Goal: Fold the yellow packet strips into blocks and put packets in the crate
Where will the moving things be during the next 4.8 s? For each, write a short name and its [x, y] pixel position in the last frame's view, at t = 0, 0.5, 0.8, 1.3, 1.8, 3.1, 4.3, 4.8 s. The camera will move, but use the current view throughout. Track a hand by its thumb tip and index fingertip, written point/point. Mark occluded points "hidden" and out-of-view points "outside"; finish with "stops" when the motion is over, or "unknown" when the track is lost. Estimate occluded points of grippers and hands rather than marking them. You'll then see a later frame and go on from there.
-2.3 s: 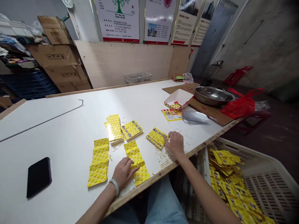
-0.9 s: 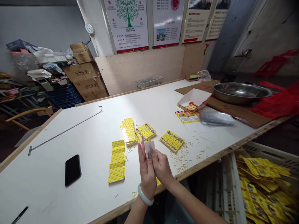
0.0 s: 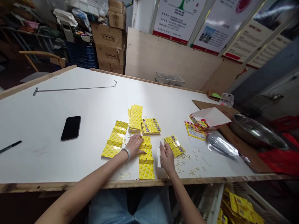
yellow card with purple print: [151, 148] [148, 148] [146, 148] [146, 148] [146, 149] [147, 151] [146, 151] [148, 152]
left hand: [146, 150]/[145, 140] [144, 146]/[144, 148] [144, 146]/[144, 147] [144, 154]/[143, 148] [144, 153]/[144, 154] [145, 153]/[145, 156] [143, 148]/[143, 146] [142, 150]/[144, 148]

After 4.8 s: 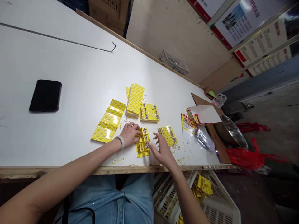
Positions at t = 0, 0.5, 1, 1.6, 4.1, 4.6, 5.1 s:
yellow patterned strip: [109, 121] [109, 121] [109, 121] [109, 121] hidden [109, 113] [108, 119]
left hand: [139, 137]/[141, 135] [140, 145]/[141, 135] [139, 143]/[141, 135] [138, 142]/[141, 135] unknown
right hand: [148, 145]/[149, 137] [145, 146]/[143, 138] [145, 146]/[144, 135] [146, 153]/[144, 140] unknown

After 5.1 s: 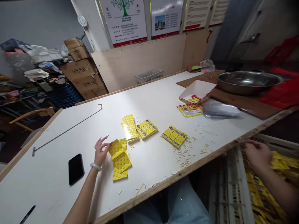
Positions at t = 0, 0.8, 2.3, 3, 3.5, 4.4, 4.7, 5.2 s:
yellow patterned strip: [120, 156] [155, 163] [152, 158] [152, 158] [154, 160] [159, 170] stops
yellow card with purple print: [175, 136] [175, 136] [175, 136] [175, 136] [171, 134] [149, 142] [150, 144] [157, 146]
left hand: [111, 144]/[112, 145] [150, 150]/[151, 151] [155, 160]/[153, 163] [154, 160]/[154, 161] [155, 159]/[152, 160] [150, 142]/[147, 134] [150, 145]/[145, 136] [150, 145]/[146, 135]

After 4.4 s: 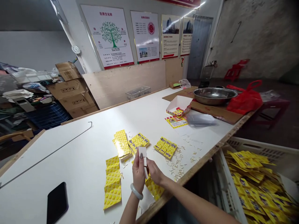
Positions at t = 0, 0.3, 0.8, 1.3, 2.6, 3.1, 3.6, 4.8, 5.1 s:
yellow patterned strip: [153, 186] [153, 186] [153, 186] [146, 180] [143, 181] [142, 181] [141, 181] [138, 182] [141, 181]
yellow card with purple print: [143, 156] [143, 159] [149, 160] [147, 166] [146, 169] [144, 169] [143, 171] stops
left hand: [142, 157]/[139, 148] [143, 159]/[138, 151] [143, 159]/[139, 150] [142, 167]/[143, 170] [146, 176]/[146, 177] unknown
right hand: [146, 158]/[139, 165] [144, 154]/[143, 163] [150, 152]/[153, 159] [143, 159]/[148, 163] [142, 163]/[146, 163] [141, 165]/[145, 165] [144, 176]/[145, 165] [147, 178]/[152, 181] [148, 178]/[150, 176]

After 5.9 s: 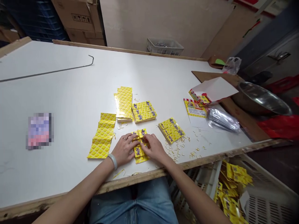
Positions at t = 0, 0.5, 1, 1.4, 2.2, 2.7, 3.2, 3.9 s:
yellow patterned strip: [139, 147] [139, 147] [139, 153] [141, 153] [141, 156] [140, 156] [139, 155] [144, 158]
yellow card with purple print: [143, 144] [143, 145] [143, 150] [145, 151] [145, 153] [144, 153] [143, 153] [147, 156]
left hand: [135, 151]/[140, 144] [132, 151]/[141, 144] [139, 155]/[142, 152] [140, 154]/[142, 152] [141, 157]/[143, 152] [142, 158]/[143, 155] [138, 156]/[143, 155] [134, 173]/[137, 168]
right hand: [143, 143]/[142, 140] [144, 146]/[142, 145] [147, 155]/[144, 154] [152, 154]/[147, 151] [147, 158]/[144, 154] [147, 161]/[145, 157] [147, 159]/[143, 158] [150, 160]/[147, 160]

